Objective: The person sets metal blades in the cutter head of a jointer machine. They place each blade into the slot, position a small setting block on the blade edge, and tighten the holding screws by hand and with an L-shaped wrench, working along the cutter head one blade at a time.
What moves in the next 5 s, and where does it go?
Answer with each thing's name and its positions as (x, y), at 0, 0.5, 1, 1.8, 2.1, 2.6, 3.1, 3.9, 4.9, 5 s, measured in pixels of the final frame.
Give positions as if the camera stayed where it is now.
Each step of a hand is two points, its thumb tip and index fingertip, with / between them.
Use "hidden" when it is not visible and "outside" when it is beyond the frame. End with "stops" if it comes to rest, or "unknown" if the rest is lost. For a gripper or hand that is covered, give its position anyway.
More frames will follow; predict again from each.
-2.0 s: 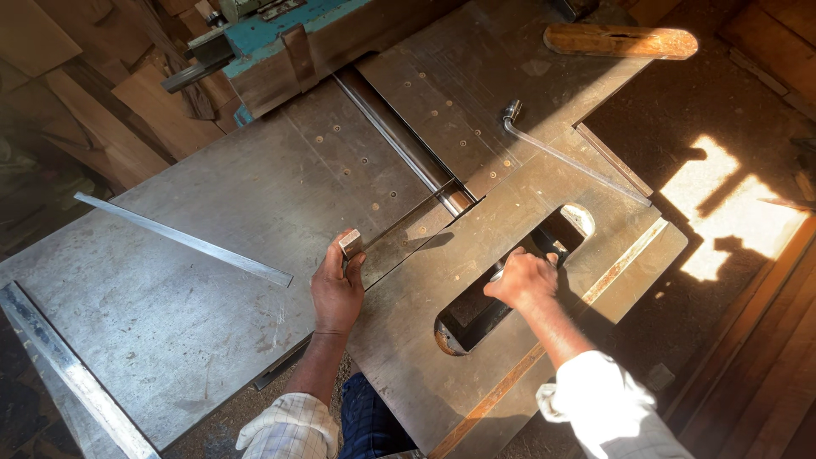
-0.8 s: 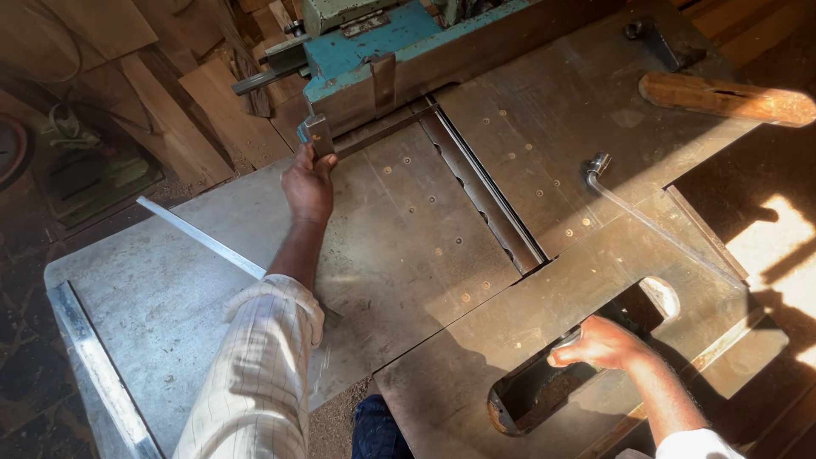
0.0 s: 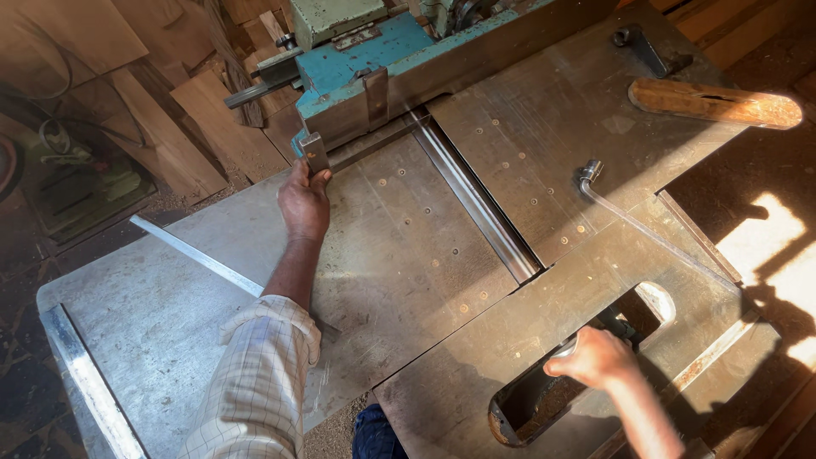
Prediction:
metal try square: (352, 150) (351, 150) (350, 156) (365, 251) stops
oblong slotted wooden insert plate: (714, 103) (714, 103) (714, 103) (714, 103) (714, 103) (605, 133) (665, 101) (593, 165) (698, 373) (702, 374)
left hand: (330, 165)/(314, 152) (330, 166)/(313, 149) (329, 173)/(313, 160) (383, 178)/(395, 149) (398, 173)/(410, 138) (416, 160)/(423, 128) (423, 167)/(431, 126) (424, 167)/(430, 127) (417, 163)/(425, 125) (417, 163)/(425, 125)
right hand: (546, 367)/(579, 351) (546, 368)/(583, 344) (557, 369)/(562, 357) (667, 206)/(703, 172) (629, 127)/(652, 91) (617, 157)/(615, 98) (611, 145)/(668, 66) (507, 162)/(546, 116) (677, 350)/(700, 323) (674, 351)/(698, 326)

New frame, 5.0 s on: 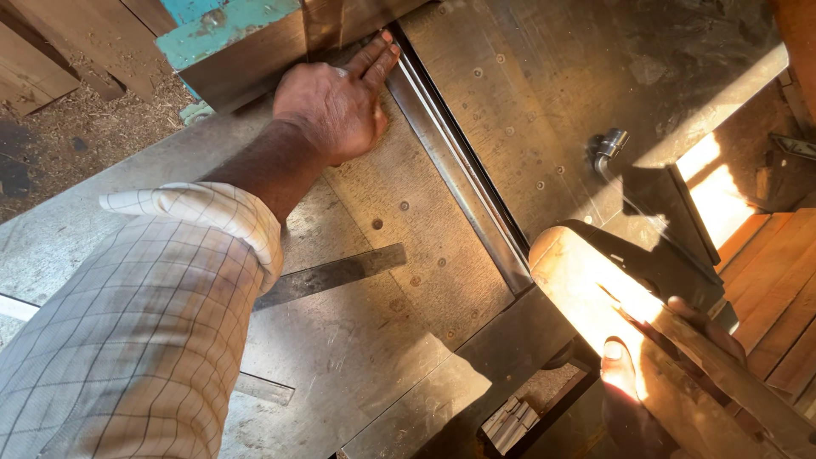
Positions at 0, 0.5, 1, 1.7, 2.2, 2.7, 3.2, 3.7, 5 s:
metal try square: (312, 279) (312, 279) (312, 279) (312, 279) (312, 279) (312, 279) (315, 311) (417, 371) (430, 359)
oblong slotted wooden insert plate: (669, 360) (666, 359) (676, 349) (774, 111) (618, 48) (630, 62) stops
cylindrical steel cutter head: (459, 159) (459, 159) (459, 159) (459, 159) (459, 159) (459, 159) (469, 173) (470, 174) (455, 156)
left hand: (379, 108)/(389, 43) (381, 110)/(390, 43) (381, 110)/(391, 40) (378, 105)/(388, 36) (373, 107)/(389, 39) (254, 206)/(196, 172) (255, 252)/(202, 246) (370, 351)/(354, 331) (388, 345)/(371, 319)
right hand: (653, 345)/(685, 325) (632, 353)/(665, 327) (631, 360)/(649, 339) (704, 128)/(772, 77) (614, 71)/(663, 18) (518, 360)/(565, 317) (518, 354)/(544, 331) (525, 350)/(530, 338) (510, 334)/(538, 326)

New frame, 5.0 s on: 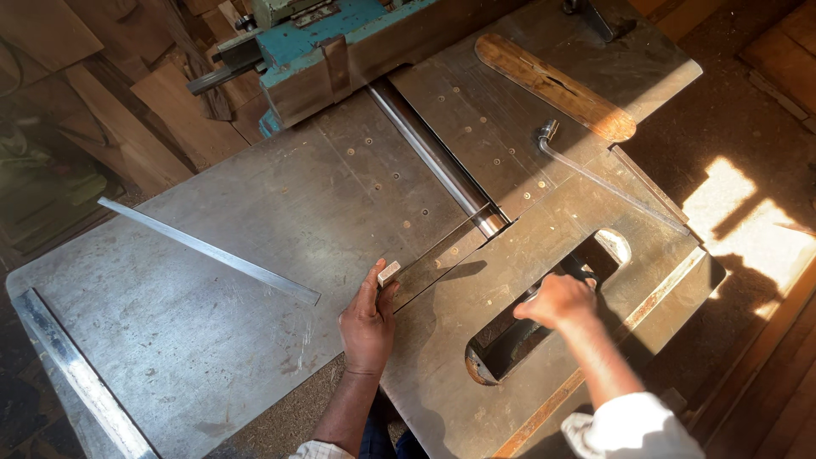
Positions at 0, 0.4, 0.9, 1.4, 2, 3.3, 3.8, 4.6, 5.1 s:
metal try square: (414, 266) (413, 266) (330, 187) (311, 121) (310, 119) (345, 218) stops
oblong slotted wooden insert plate: (555, 87) (555, 87) (555, 87) (555, 87) (555, 87) (555, 87) (558, 88) (640, 215) (563, 231)
cylindrical steel cutter head: (436, 157) (438, 157) (442, 160) (447, 162) (445, 162) (450, 181) (444, 167) stops
left hand: (394, 286)/(378, 260) (394, 289)/(380, 262) (309, 205)/(301, 199) (297, 141)/(283, 135) (298, 143)/(279, 131) (367, 138)/(373, 111) (386, 124)/(389, 99) (383, 125)/(384, 102) (385, 123)/(377, 114)
right hand: (515, 313)/(542, 308) (518, 315)/(538, 314) (526, 312)/(537, 314) (531, 318)/(547, 319) (520, 319)/(554, 303) (537, 334)/(551, 329) (562, 118)/(588, 91) (635, 227)/(649, 209) (537, 255)/(530, 235)

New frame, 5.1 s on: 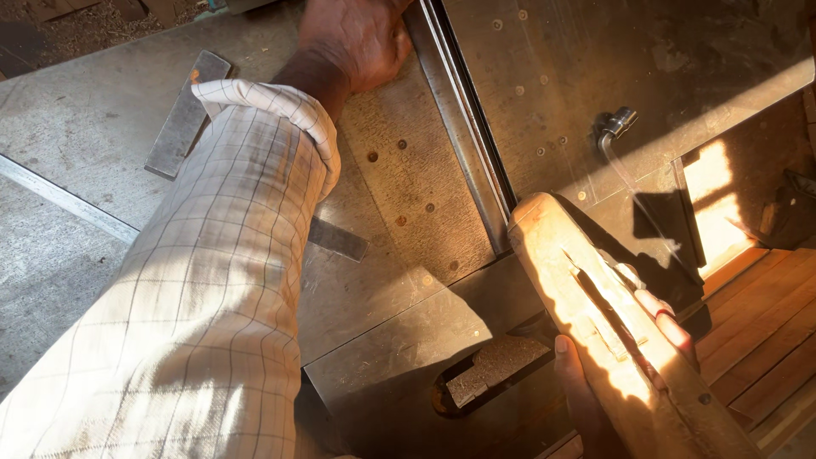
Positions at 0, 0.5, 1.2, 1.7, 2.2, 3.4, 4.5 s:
metal try square: (325, 235) (325, 235) (325, 235) (325, 235) (325, 235) (243, 206) (414, 344)
oblong slotted wooden insert plate: (618, 329) (622, 331) (600, 274) (592, 235) (764, 38) (650, 56) (650, 56)
cylindrical steel cutter head: (464, 128) (464, 128) (464, 128) (464, 128) (464, 128) (451, 104) (453, 91)
left hand: (400, 28)/(390, 4) (405, 27)/(389, 1) (397, 35)/outside (402, 34)/outside (400, 33)/outside (236, 112)/(181, 57) (352, 287)/(347, 259)
right hand: (568, 338)/(568, 304) (566, 347)/(565, 324) (583, 250)/(561, 260) (524, 224)/(592, 180) (678, 112)/(759, 74) (494, 328)/(504, 305) (494, 321)/(506, 303)

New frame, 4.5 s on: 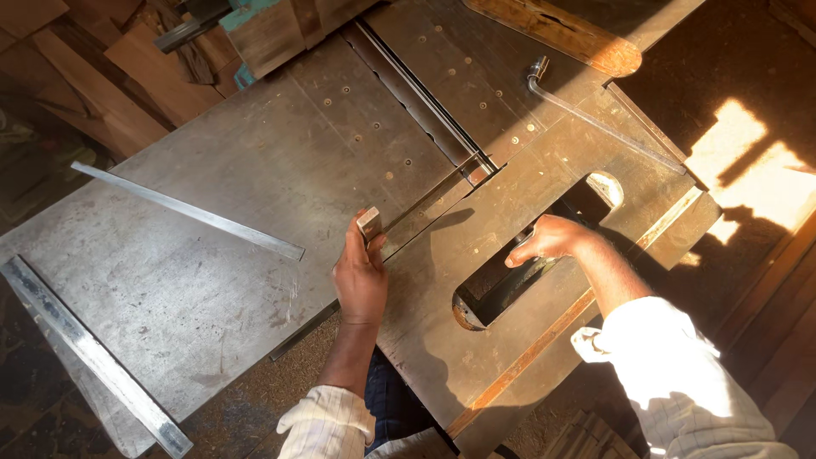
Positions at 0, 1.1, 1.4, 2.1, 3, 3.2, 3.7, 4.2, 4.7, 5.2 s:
metal try square: (402, 222) (402, 217) (401, 215) (400, 210) (271, 71) (270, 65) (269, 62) (269, 62) (268, 58) (290, 89)
cylindrical steel cutter head: (421, 102) (421, 102) (420, 103) (422, 103) (430, 107) (434, 107) (430, 111) (436, 108) (432, 109) (424, 104)
left hand: (373, 241)/(361, 213) (381, 238)/(364, 214) (382, 240)/(368, 227) (383, 239)/(371, 229) (272, 99)/(255, 88) (276, 96)/(254, 82) (275, 100)/(248, 75) (276, 100)/(248, 73) (275, 99)/(246, 70) (286, 125)/(275, 118)
right hand: (515, 267)/(526, 256) (509, 263)/(539, 252) (510, 265)/(538, 255) (512, 265)/(541, 253) (521, 265)/(543, 256) (527, 268)/(550, 261) (517, 269)/(552, 245) (526, 266)/(546, 265) (516, 269)/(551, 256) (519, 266)/(522, 255)

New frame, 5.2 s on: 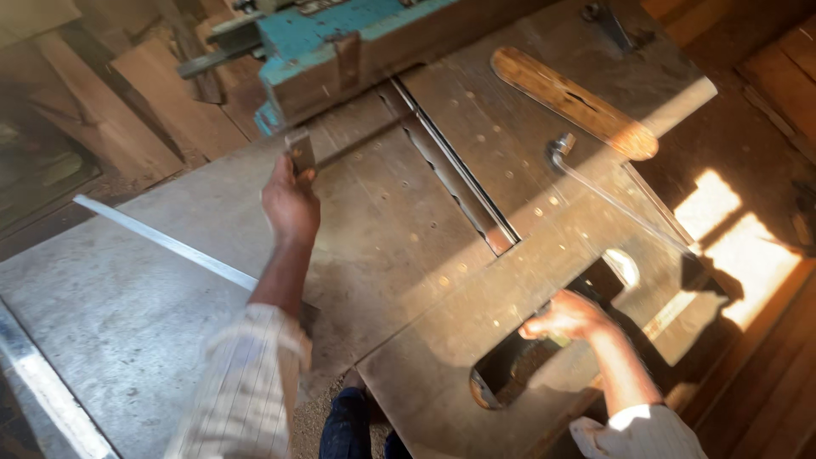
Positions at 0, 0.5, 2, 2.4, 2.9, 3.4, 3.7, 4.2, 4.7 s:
metal try square: (335, 157) (413, 262) (412, 263) (409, 260) (338, 254) (354, 259) stops
oblong slotted wooden insert plate: (574, 103) (574, 103) (574, 103) (574, 103) (574, 103) (574, 103) (568, 102) (574, 97) (554, 71)
left hand: (308, 174)/(299, 166) (371, 282)/(369, 274) (373, 280)/(365, 268) (377, 281)/(369, 270) (303, 207)/(274, 198) (371, 133)/(382, 105) (383, 126)/(397, 101) stops
right hand: (528, 335)/(530, 321) (523, 335)/(533, 319) (514, 331)/(543, 323) (522, 332)/(530, 319) (522, 333)/(531, 317) (565, 285)/(587, 281) (577, 139)/(601, 111) (571, 124)/(587, 72) (558, 117)/(586, 71)

